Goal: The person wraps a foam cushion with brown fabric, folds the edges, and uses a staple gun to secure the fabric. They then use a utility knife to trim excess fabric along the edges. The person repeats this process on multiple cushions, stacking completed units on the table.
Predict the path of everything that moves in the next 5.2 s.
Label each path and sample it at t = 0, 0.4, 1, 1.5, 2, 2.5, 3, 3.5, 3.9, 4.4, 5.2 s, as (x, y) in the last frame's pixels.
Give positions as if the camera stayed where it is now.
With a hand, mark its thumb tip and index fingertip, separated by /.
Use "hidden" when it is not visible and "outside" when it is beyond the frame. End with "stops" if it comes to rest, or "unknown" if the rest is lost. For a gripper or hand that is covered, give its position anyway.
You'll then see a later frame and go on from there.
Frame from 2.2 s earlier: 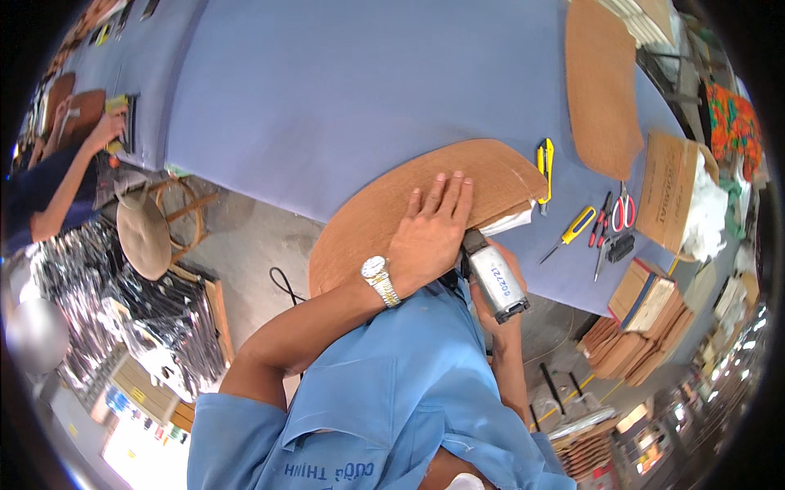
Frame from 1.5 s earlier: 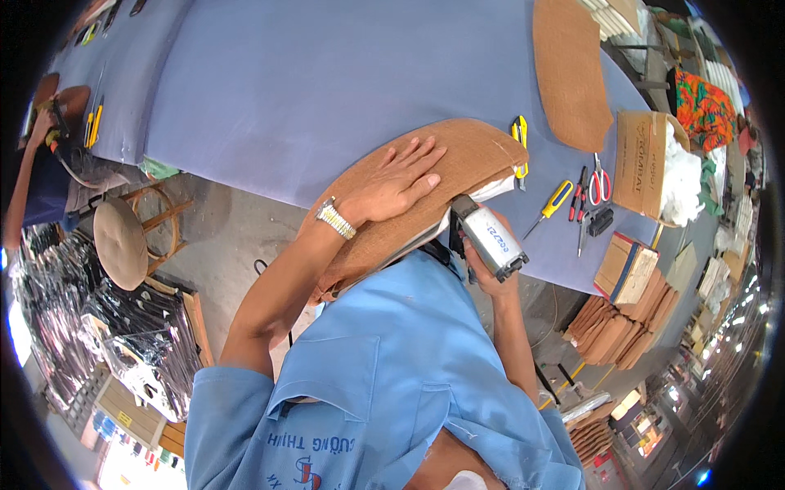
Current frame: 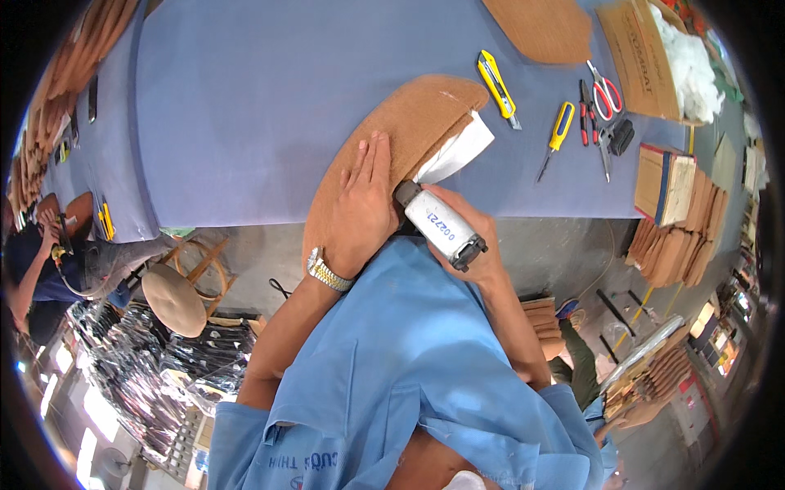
brown fabric-covered cushion: (386, 165) (389, 165) (412, 133) (410, 140) (414, 126) (412, 120) (409, 121) (408, 124) (407, 134) (413, 123) (417, 123)
silver pneumatic staple gun: (439, 225) (435, 236) (458, 152) (477, 154) (464, 181) (460, 184) (457, 194) (450, 199) (451, 191) (451, 192) (431, 215)
left hand: (385, 198)/(382, 136) (395, 201)/(376, 136) (416, 145)/(409, 82) (401, 128)/(395, 98) (410, 164)/(384, 108) (408, 169)/(385, 108) (404, 173)/(389, 105) (407, 177)/(385, 103) (369, 135)/(372, 102) (405, 185)/(377, 128) (388, 196)/(366, 138)
right hand: (426, 237)/(428, 188) (420, 248)/(422, 195) (445, 179)/(447, 122) (461, 175)/(463, 127) (452, 194)/(452, 140) (447, 201)/(447, 144) (439, 209)/(442, 152) (438, 222)/(434, 161) (438, 210)/(436, 159) (440, 208)/(437, 157) (422, 242)/(423, 176)

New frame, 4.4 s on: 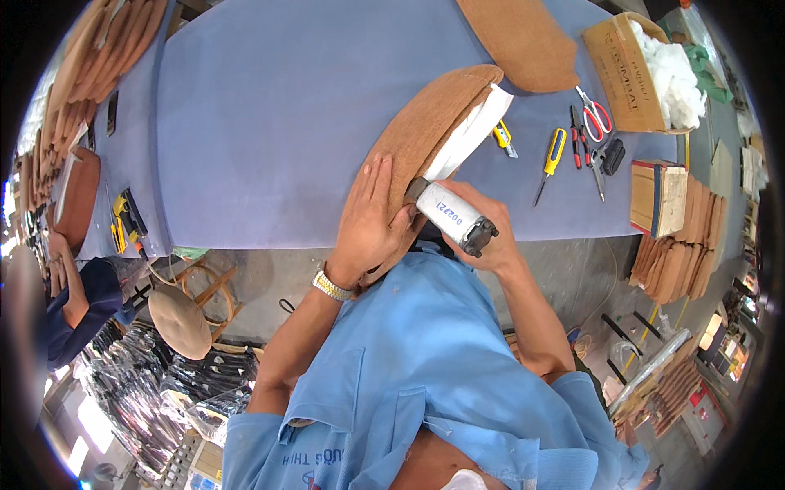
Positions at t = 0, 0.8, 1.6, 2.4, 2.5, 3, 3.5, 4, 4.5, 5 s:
brown fabric-covered cushion: (417, 153) (420, 153) (407, 159) (382, 152) (383, 160) (386, 149) (389, 144) (391, 145) (392, 151) (383, 160)
silver pneumatic staple gun: (451, 214) (434, 236) (400, 227) (403, 206) (407, 208) (418, 228) (415, 231) (416, 236) (418, 250) (412, 239)
left hand: (410, 210)/(385, 158) (394, 222)/(374, 167) (397, 210)/(372, 159) (335, 183)/(346, 162) (341, 194)/(346, 168) (376, 224)/(344, 173) (378, 227)/(346, 176) (380, 230)/(348, 175) (382, 236)/(349, 176) (367, 239)/(343, 174)
right hand: (442, 229)/(439, 182) (426, 261)/(427, 200) (398, 254)/(397, 212) (405, 232)/(380, 179) (410, 232)/(383, 182) (412, 248)/(397, 190) (411, 252)/(395, 197) (413, 260)/(393, 202) (417, 267)/(396, 212) (408, 255)/(389, 206)

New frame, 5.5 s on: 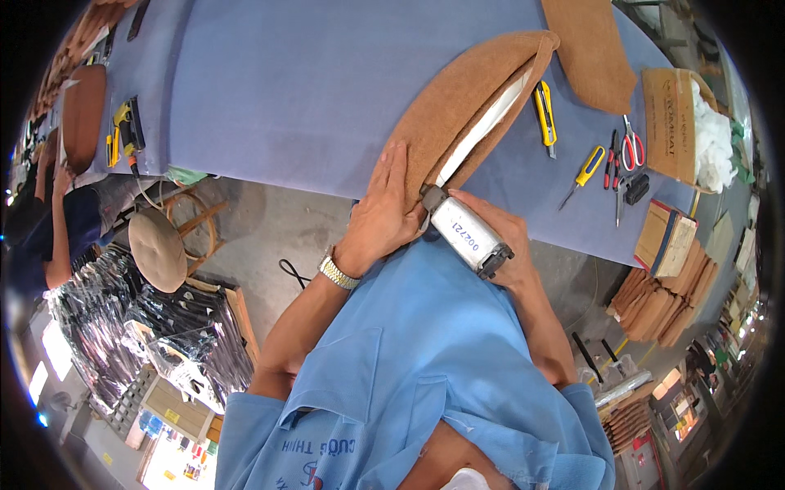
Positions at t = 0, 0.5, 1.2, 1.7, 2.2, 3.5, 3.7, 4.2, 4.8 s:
brown fabric-covered cushion: (454, 126) (457, 123) (457, 128) (454, 132) (450, 127) (456, 115) (451, 108) (446, 125) (449, 128)
silver pneumatic staple gun: (466, 232) (466, 231) (460, 246) (464, 234) (447, 234) (562, 272) (533, 258) (423, 205) (427, 217)
left hand: (422, 207)/(397, 144) (422, 213)/(400, 145) (421, 212)/(398, 146) (424, 223)/(413, 142) (408, 219)/(379, 161) (398, 208)/(375, 161) (397, 193)/(382, 141) (381, 197)/(385, 137) (375, 196)/(383, 124)
right hand: (454, 244)/(455, 189) (455, 248)/(452, 190) (453, 263)/(447, 203) (453, 250)/(445, 201) (435, 246)/(436, 197) (529, 270)/(557, 229) (500, 253)/(535, 215) (408, 225)/(427, 179) (404, 225)/(431, 185)

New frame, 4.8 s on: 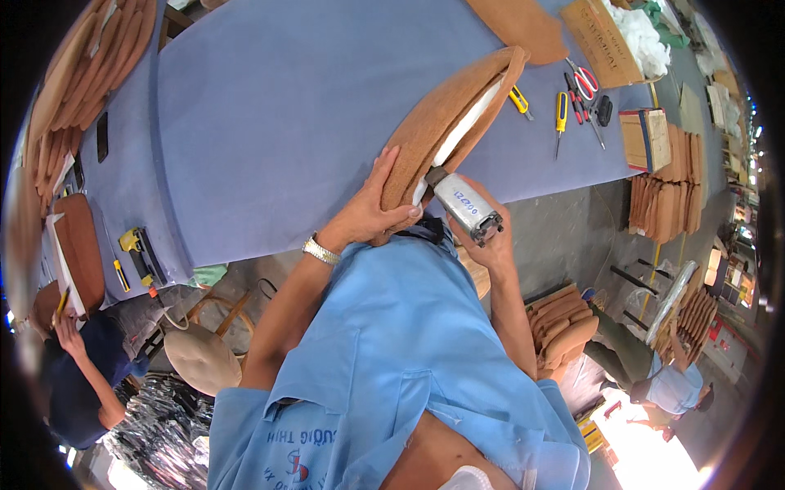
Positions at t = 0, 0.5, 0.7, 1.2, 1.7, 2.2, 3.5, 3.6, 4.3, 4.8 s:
brown fabric-covered cushion: (448, 129) (443, 137) (445, 134) (442, 136) (434, 131) (435, 132) (439, 138) (440, 140) (449, 145) (454, 139)
silver pneumatic staple gun: (465, 206) (446, 241) (443, 239) (436, 237) (422, 226) (424, 233) (427, 243) (427, 243) (514, 166) (500, 151)
left hand: (414, 208)/(392, 148) (399, 224)/(376, 169) (397, 227)/(377, 168) (392, 227)/(375, 165) (390, 227)/(358, 170) (383, 219)/(371, 173) (385, 233)/(383, 184) (387, 231)/(383, 183) (418, 223)/(365, 195) (417, 229)/(386, 204)
right hand: (449, 221)/(457, 179) (436, 251)/(440, 203) (431, 255)/(433, 205) (427, 258)/(424, 202) (413, 244)/(412, 193) (414, 249)/(413, 199) (424, 258)/(417, 210) (425, 257)/(417, 211) (519, 181)/(520, 150) (526, 78)/(510, 74)

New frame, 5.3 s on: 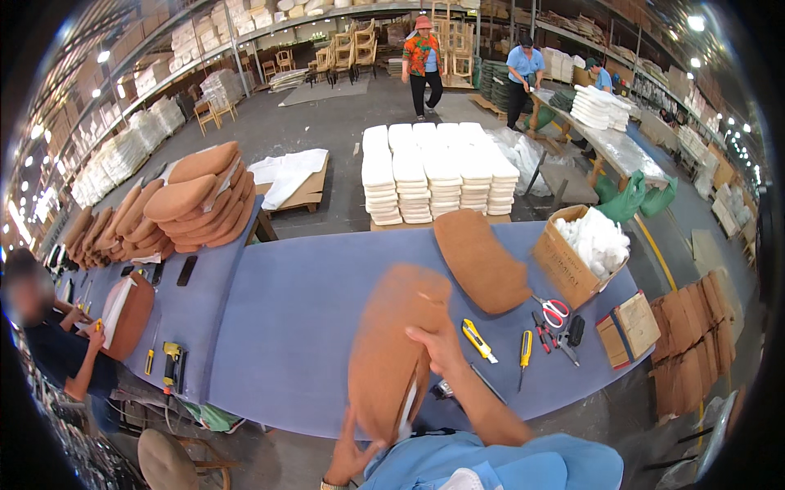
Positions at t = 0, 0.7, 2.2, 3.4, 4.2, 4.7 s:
brown fabric-covered cushion: (392, 355) (368, 349) (372, 336) (376, 337) (376, 340) (378, 332)
yellow utility knife: (477, 341) (477, 341) (412, 280) (375, 282) (381, 291) (390, 301)
left hand: (377, 440)/(343, 409) (375, 417)/(343, 395) (357, 294)/(352, 284) (353, 291)/(353, 295) stops
right hand: (407, 330)/(416, 299) (374, 404)/(352, 396) (411, 285)/(406, 280) (364, 292)/(365, 279) (370, 299)/(369, 288) (377, 308)/(376, 296)

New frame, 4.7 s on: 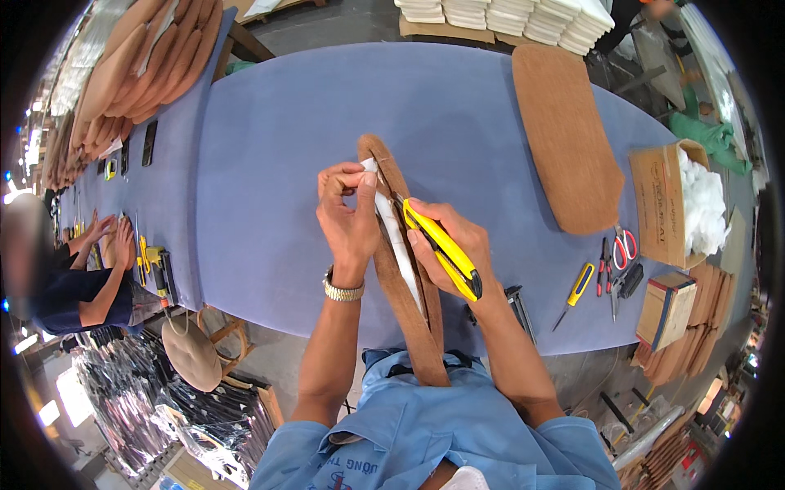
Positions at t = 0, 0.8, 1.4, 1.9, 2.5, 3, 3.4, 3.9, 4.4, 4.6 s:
brown fabric-covered cushion: (407, 261) (402, 267) (400, 263) (397, 263) (405, 275) (428, 316) (405, 282) (405, 264) (400, 260) (405, 254)
yellow utility knife: (439, 247) (456, 317) (439, 233) (444, 269) (459, 332) (470, 386) (475, 381) (482, 375) (486, 372) (480, 374)
left hand: (369, 175)/(368, 181) (354, 185)/(356, 183) (353, 167)/(355, 166) (355, 154)/(357, 155) (393, 130)/(395, 129) (420, 228)/(419, 201) (414, 352)/(414, 344) (458, 292)/(433, 278) (449, 279)/(444, 266) (453, 272)/(447, 259)
right hand: (412, 229)/(411, 204) (430, 299)/(430, 273) (404, 217)/(402, 192) (412, 253)/(412, 229) (432, 317)/(434, 295) (446, 374)/(447, 358) (451, 370)/(450, 354) (469, 348)/(467, 327) (472, 335)/(473, 311) (468, 338)/(470, 314)

